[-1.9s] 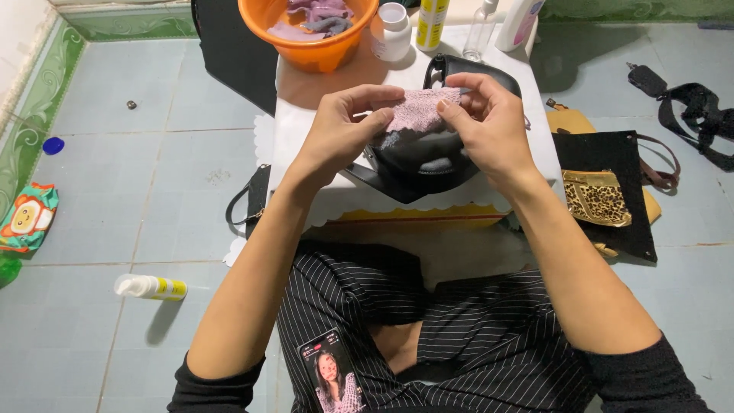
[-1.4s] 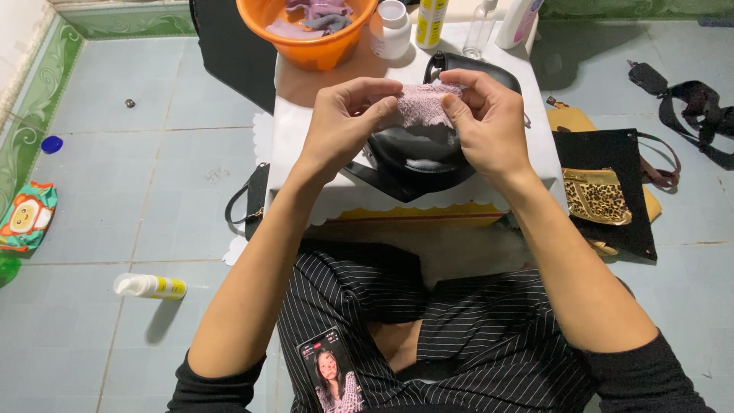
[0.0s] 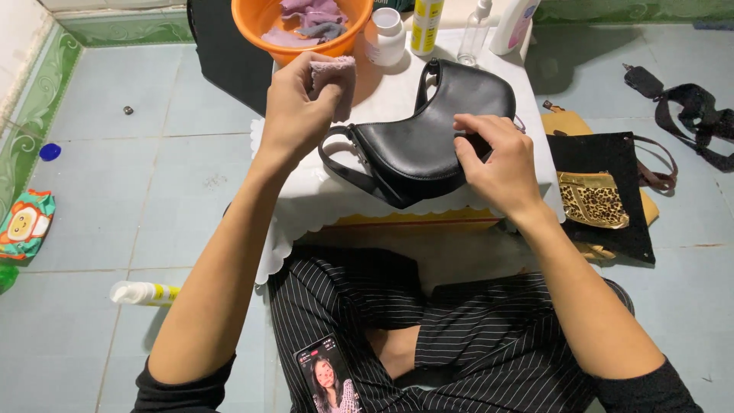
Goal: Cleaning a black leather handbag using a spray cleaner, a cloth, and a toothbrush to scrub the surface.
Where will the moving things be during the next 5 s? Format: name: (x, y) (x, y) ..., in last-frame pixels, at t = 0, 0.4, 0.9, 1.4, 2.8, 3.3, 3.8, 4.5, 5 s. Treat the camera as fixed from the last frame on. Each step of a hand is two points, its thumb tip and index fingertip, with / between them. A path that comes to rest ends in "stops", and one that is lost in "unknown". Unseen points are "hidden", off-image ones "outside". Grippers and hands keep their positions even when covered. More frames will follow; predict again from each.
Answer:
small pink and grey cloth: (334, 83) (349, 106) (385, 152) (395, 136) (394, 135) stops
left hand: (336, 88)/(340, 77) (342, 105)/(346, 96) (391, 146)/(384, 116) (378, 159)/(364, 93) (383, 149)/(379, 120) (380, 145)/(376, 112) (383, 135)/(383, 112) (383, 138)/(382, 108) (388, 139)/(388, 116)
right hand: (461, 144)/(456, 119) (456, 140)/(450, 117) (403, 158)/(392, 96) (413, 146)/(405, 106) (402, 154)/(401, 103) (404, 151)/(403, 96) (406, 146)/(402, 89) (404, 146)/(403, 92) (408, 147)/(405, 97)

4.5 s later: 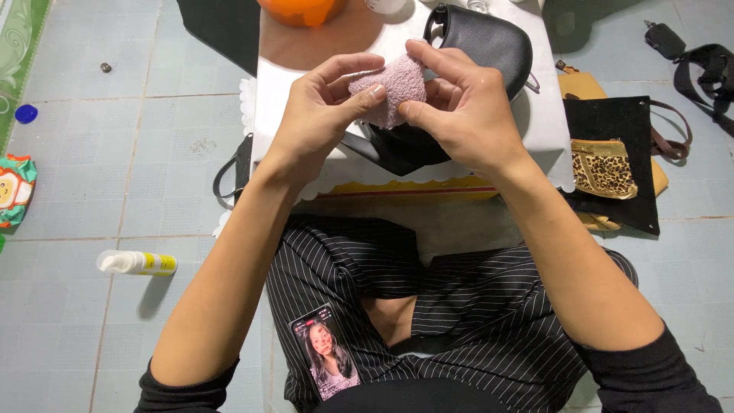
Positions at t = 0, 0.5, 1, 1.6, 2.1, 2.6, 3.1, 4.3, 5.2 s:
small pink and grey cloth: (393, 88) (395, 88) (391, 90) (390, 95) (389, 97) (392, 94) (388, 95) (291, 38) (297, 83)
left hand: (382, 98)/(381, 63) (388, 99)/(388, 73) (389, 100)/(383, 76) (395, 100)/(384, 77) (395, 99)/(387, 73) (391, 110)/(386, 63) (379, 110)/(376, 76) (276, 33)/(273, 25) (270, 92)/(258, 83)
right hand: (405, 108)/(406, 42) (410, 110)/(408, 49) (413, 110)/(407, 56) (416, 108)/(403, 53) (408, 88)/(404, 53) (415, 85)/(406, 50) (404, 107)/(404, 59) (429, 101)/(421, 78) (362, 337)/(351, 326)

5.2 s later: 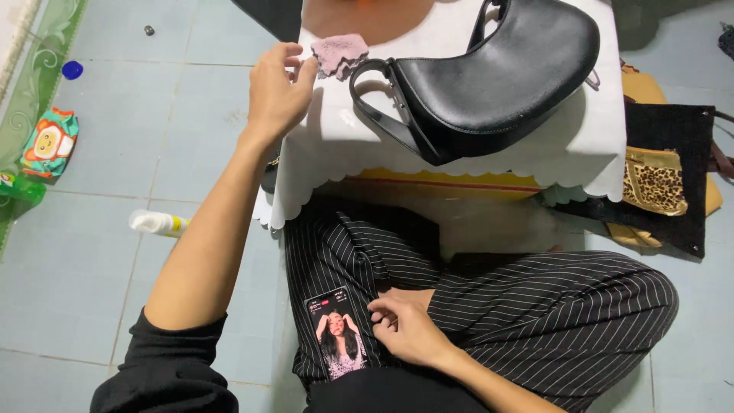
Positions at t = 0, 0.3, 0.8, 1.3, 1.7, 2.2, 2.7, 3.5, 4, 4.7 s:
left hand: (311, 63)/(300, 53) (311, 53)/(302, 49) (314, 53)/(305, 53) (314, 55)/(303, 42) (314, 52)/(302, 41) (315, 49)/(305, 42) (319, 54)/(310, 47) (332, 63)/(308, 47) (441, 109)/(397, 102) (426, 107)/(386, 90)
right hand: (380, 328)/(369, 314) (374, 362)/(365, 326) (364, 383)/(363, 318) (358, 393)/(362, 319) (358, 389)/(361, 318) (359, 389)/(361, 317) (358, 387)/(361, 318) (381, 346)/(378, 302) (520, 207)/(509, 195) (496, 189)/(506, 158)

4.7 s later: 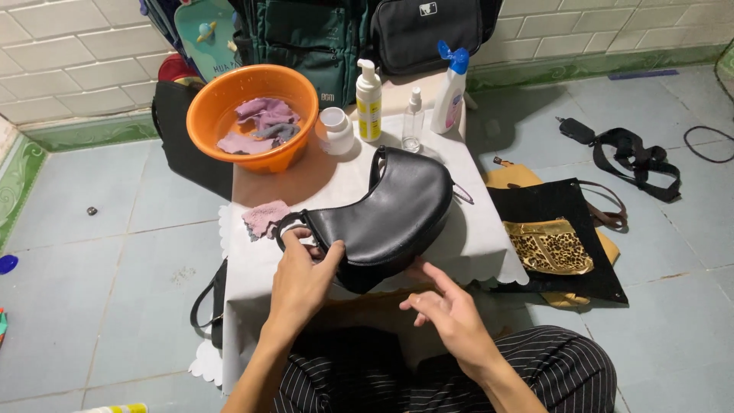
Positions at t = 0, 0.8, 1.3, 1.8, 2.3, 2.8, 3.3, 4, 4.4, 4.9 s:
white bottle with blue flip cap: (450, 96) (450, 96) (468, 107) (430, 154) (438, 156) (432, 160) (429, 160) (451, 159) (455, 151) (485, 132)
left hand: (339, 246)/(306, 236) (323, 248)/(311, 239) stops
right hand: (417, 300)/(422, 266) (451, 124)/(477, 75) (446, 119)/(464, 89) (426, 153)/(412, 150) (440, 150)/(420, 154) (435, 152)/(415, 158) (432, 153)/(415, 156) (452, 150)/(438, 151) (457, 146)/(439, 149) (484, 131)/(474, 120)

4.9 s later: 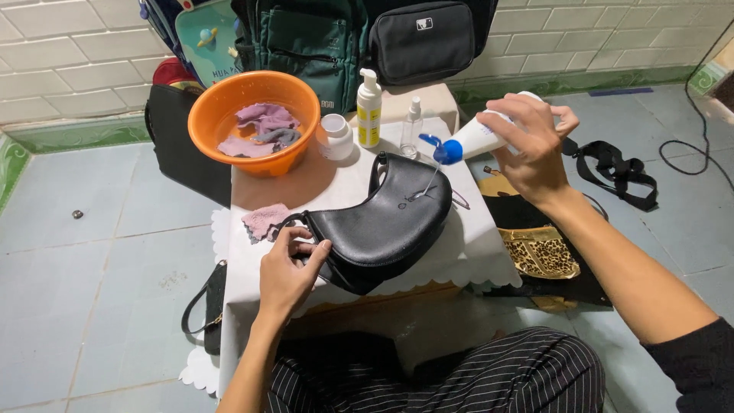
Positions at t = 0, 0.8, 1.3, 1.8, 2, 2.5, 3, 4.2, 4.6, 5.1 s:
white bottle with blue flip cap: (489, 130) (477, 152) (481, 93) (449, 91) (441, 113) stops
left hand: (328, 246)/(310, 240) (327, 237)/(313, 234) (328, 240)/(310, 235) (332, 238)/(316, 231) (331, 236)/(314, 232) (330, 234)/(314, 235) stops
right hand: (483, 131)/(475, 120) (472, 146)/(465, 140) (461, 110)/(477, 97) (436, 114)/(447, 92) (466, 107)/(477, 77) (574, 350)/(600, 330) outside outside outside outside

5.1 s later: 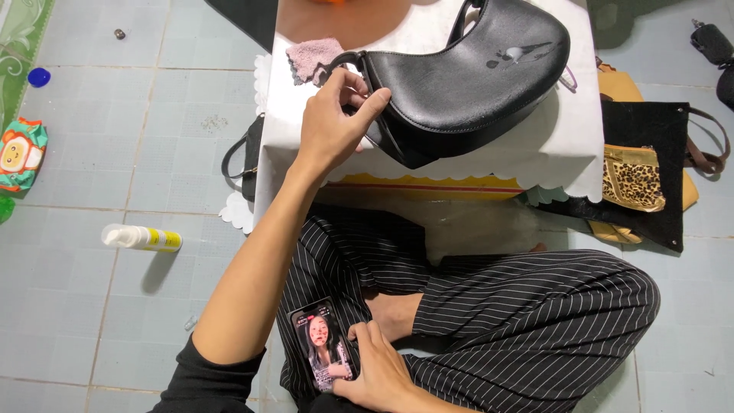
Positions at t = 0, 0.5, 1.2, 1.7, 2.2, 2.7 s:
left hand: (386, 96)/(366, 100) (387, 99)/(368, 100) (385, 98)/(365, 102) (385, 97)/(366, 100) (384, 98)/(365, 100) (389, 111)/(368, 107)
right hand: (339, 383)/(353, 340) (348, 348)/(354, 345) (343, 357)/(352, 340) (333, 335)/(353, 340) (358, 333)/(354, 324) (568, 91)/(582, 69)

